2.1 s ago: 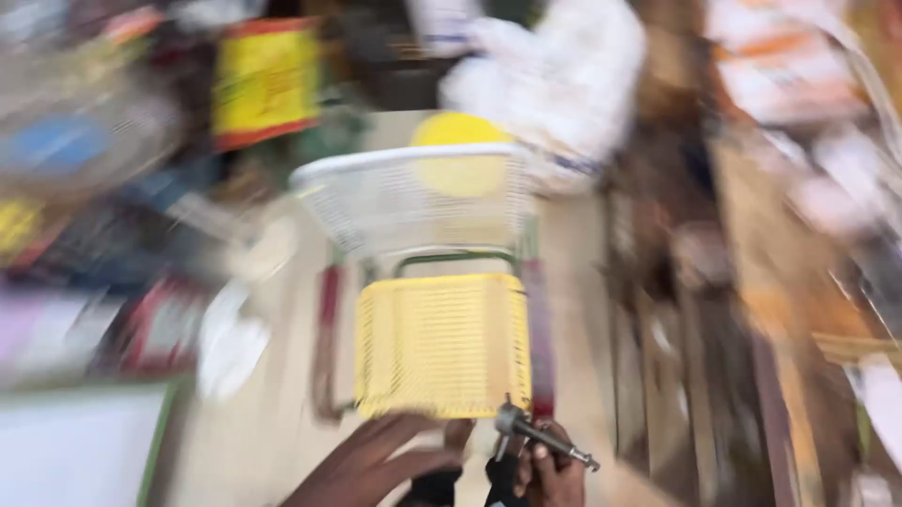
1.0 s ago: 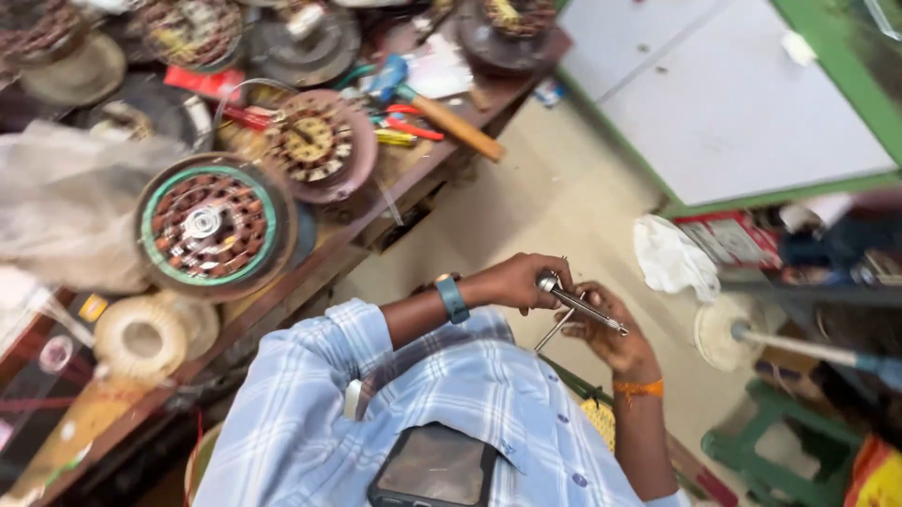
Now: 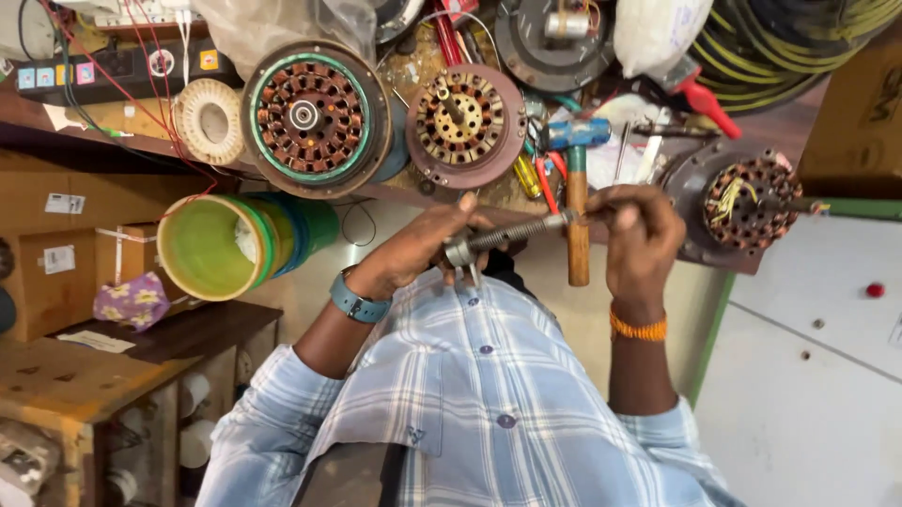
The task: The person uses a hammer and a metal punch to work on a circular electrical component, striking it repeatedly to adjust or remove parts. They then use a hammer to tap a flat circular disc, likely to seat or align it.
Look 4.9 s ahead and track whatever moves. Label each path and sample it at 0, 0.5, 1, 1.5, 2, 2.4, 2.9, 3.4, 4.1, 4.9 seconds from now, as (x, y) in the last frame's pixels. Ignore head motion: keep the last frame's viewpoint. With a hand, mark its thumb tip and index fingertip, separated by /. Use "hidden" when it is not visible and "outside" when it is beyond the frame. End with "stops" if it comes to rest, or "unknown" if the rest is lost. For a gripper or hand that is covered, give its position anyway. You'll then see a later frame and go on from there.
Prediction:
threaded metal bearing puller with cross handle: (505, 237) (446, 181) (398, 197) (281, 251) (357, 242) (379, 228) (391, 219) (379, 215) (406, 227) (328, 256)
small round ball bearing: hidden hidden hidden hidden (365, 231) (375, 217) (385, 200) (366, 198) hidden hidden
left hand: (465, 198)/(496, 245) (428, 134)/(461, 171) (360, 193)/(402, 159) (255, 233)/(251, 197) (197, 167)/(196, 142) (134, 196)/(181, 169) (6, 172)/(44, 123) (120, 248)/(147, 204) (14, 173)/(78, 136) (294, 314)/(330, 224)
right hand: (621, 206)/(615, 189) (467, 212)/(460, 163) (435, 215)/(436, 182) (359, 244)/(368, 255) (362, 257)/(392, 261) (377, 245)/(404, 226) (392, 246)/(410, 237) (381, 239)/(412, 214) (396, 254)/(424, 217) (361, 264)/(379, 246)

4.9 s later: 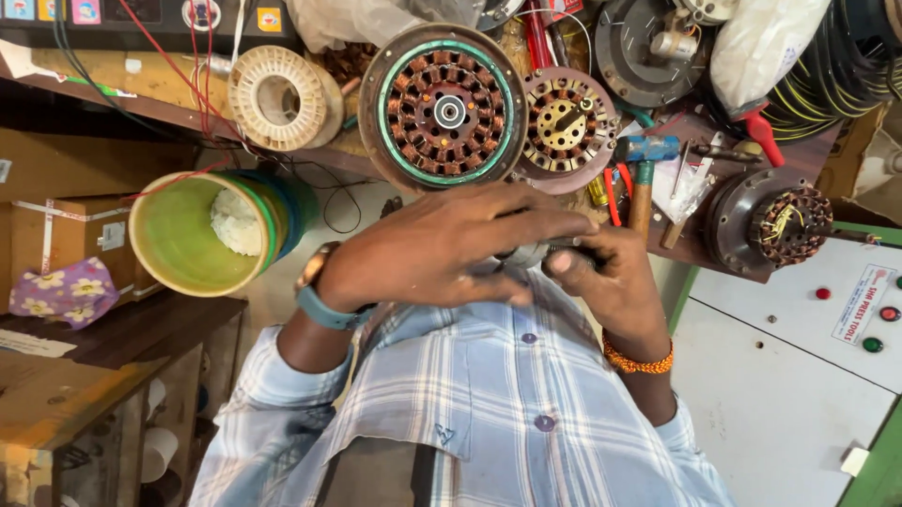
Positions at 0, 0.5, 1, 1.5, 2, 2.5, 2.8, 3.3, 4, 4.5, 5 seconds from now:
threaded metal bearing puller with cross handle: (547, 253) (509, 217) (375, 206) (558, 199) (559, 195) (580, 223) (587, 240) (720, 206) (679, 187) stops
small round ball bearing: hidden (438, 203) (463, 195) (486, 187) (507, 181) (518, 217) (521, 212) (530, 222) (540, 233) (558, 293) hidden
flat dark metal bar tool: hidden hidden (674, 159) (721, 141) (721, 141) (721, 141) (721, 141) hidden hidden hidden hidden
left hand: (521, 312)/(573, 223) (498, 236)/(502, 182) (354, 213)/(354, 158) (536, 193)/(539, 173) (378, 284)/(411, 223) (526, 250)/(550, 193) (528, 246)/(548, 178) (217, 252)/(207, 168) (569, 234)/(585, 223) (589, 331)/(585, 313) (555, 425)/(623, 389)
right hand: (556, 261)/(540, 242) (555, 249)/(564, 221) (691, 192)/(672, 203) (590, 242)/(594, 185) (587, 200)/(569, 187) (616, 239)/(587, 209) (597, 260)/(619, 230) (746, 193)/(723, 196) (685, 238)/(688, 217) (578, 350)/(599, 332) (604, 451)/(605, 428)

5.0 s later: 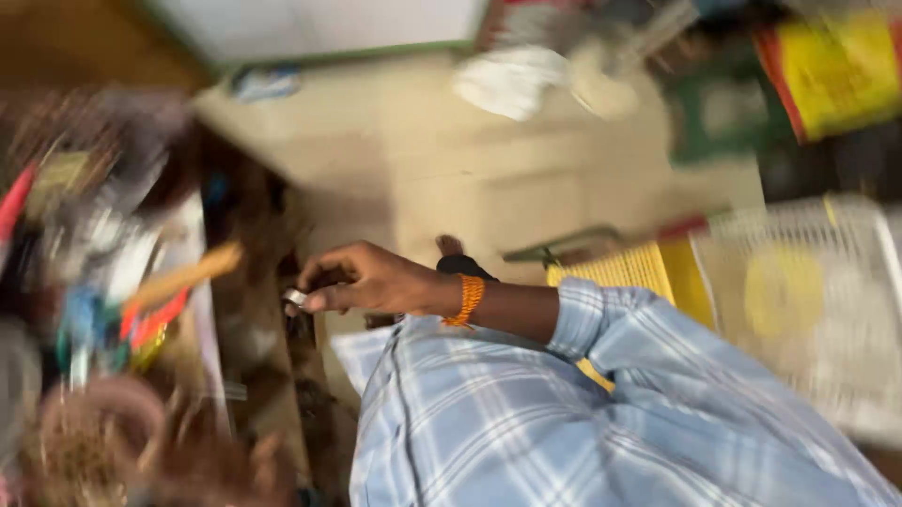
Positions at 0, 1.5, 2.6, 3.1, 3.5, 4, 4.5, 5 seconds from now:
left hand: (293, 386)/(176, 391) (644, 140)/(619, 107) outside outside unknown
right hand: (312, 305)/(306, 293) (714, 46)/(750, 39) (237, 260)/(257, 267) (131, 254)/(147, 255) (133, 262)/(146, 261) (60, 195)/(71, 199) (2, 243)/(11, 245) (82, 245)/(96, 247)

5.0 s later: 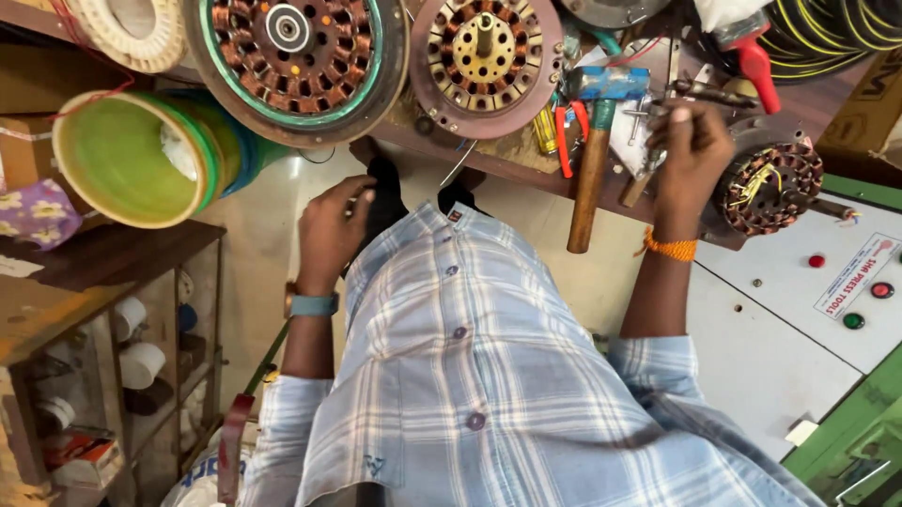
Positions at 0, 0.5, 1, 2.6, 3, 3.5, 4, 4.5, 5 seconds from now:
threaded metal bearing puller with cross handle: (660, 124) (660, 124) (672, 124) outside outside outside outside outside outside
flat dark metal bar tool: hidden hidden hidden hidden hidden (692, 70) (672, 67) outside hidden
left hand: (370, 194)/(370, 177) (347, 229)/(351, 223) (351, 234)/(354, 226) (707, 121)/(713, 106) (556, 166)/(556, 149) (559, 187)/(559, 162) (520, 149)/(527, 112) (602, 118)/(625, 78) outside
right hand: (676, 109)/(664, 112) (628, 213)/(615, 215) (655, 122)/(704, 99) outside outside (837, 62)/(843, 29) (676, 107)/(682, 78) outside outside

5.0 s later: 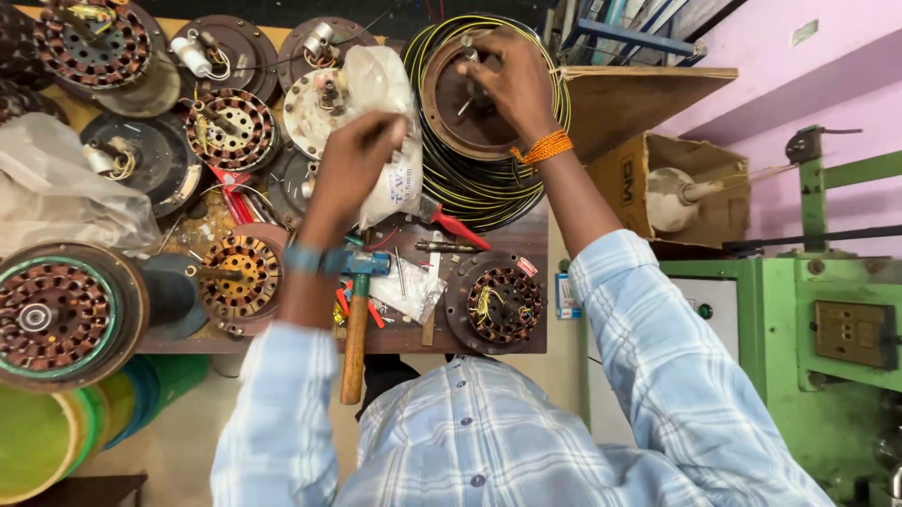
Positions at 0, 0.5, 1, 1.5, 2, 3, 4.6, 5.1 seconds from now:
threaded metal bearing puller with cross handle: (475, 82) (495, 78) (500, 79) (500, 78) (491, 76) (494, 74) hidden hidden
flat dark metal bar tool: hidden hidden hidden (643, 36) (535, 48) hidden hidden hidden
left hand: (405, 128)/(410, 122) (514, 43)/(509, 38) (494, 58)/(487, 49) (520, 93)/(513, 65) (516, 96)/(506, 67) (518, 83)/(509, 49) unknown
right hand: (460, 69)/(475, 42) (496, 78)/(506, 47) (517, 62)/(525, 52) (690, 8)/(647, 14) outside/(603, 4) unknown

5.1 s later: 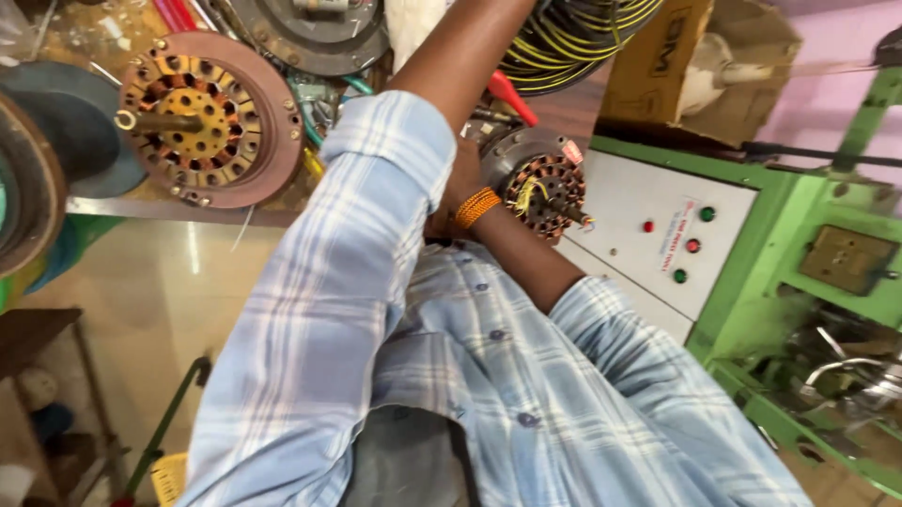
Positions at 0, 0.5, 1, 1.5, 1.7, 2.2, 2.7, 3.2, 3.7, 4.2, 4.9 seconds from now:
thin steel rod: hidden (674, 23) outside outside outside outside hidden hidden hidden hidden hidden
right hand: (400, 144)/(397, 131) (645, 82)/(642, 56) outside outside outside outside outside outside outside outside outside

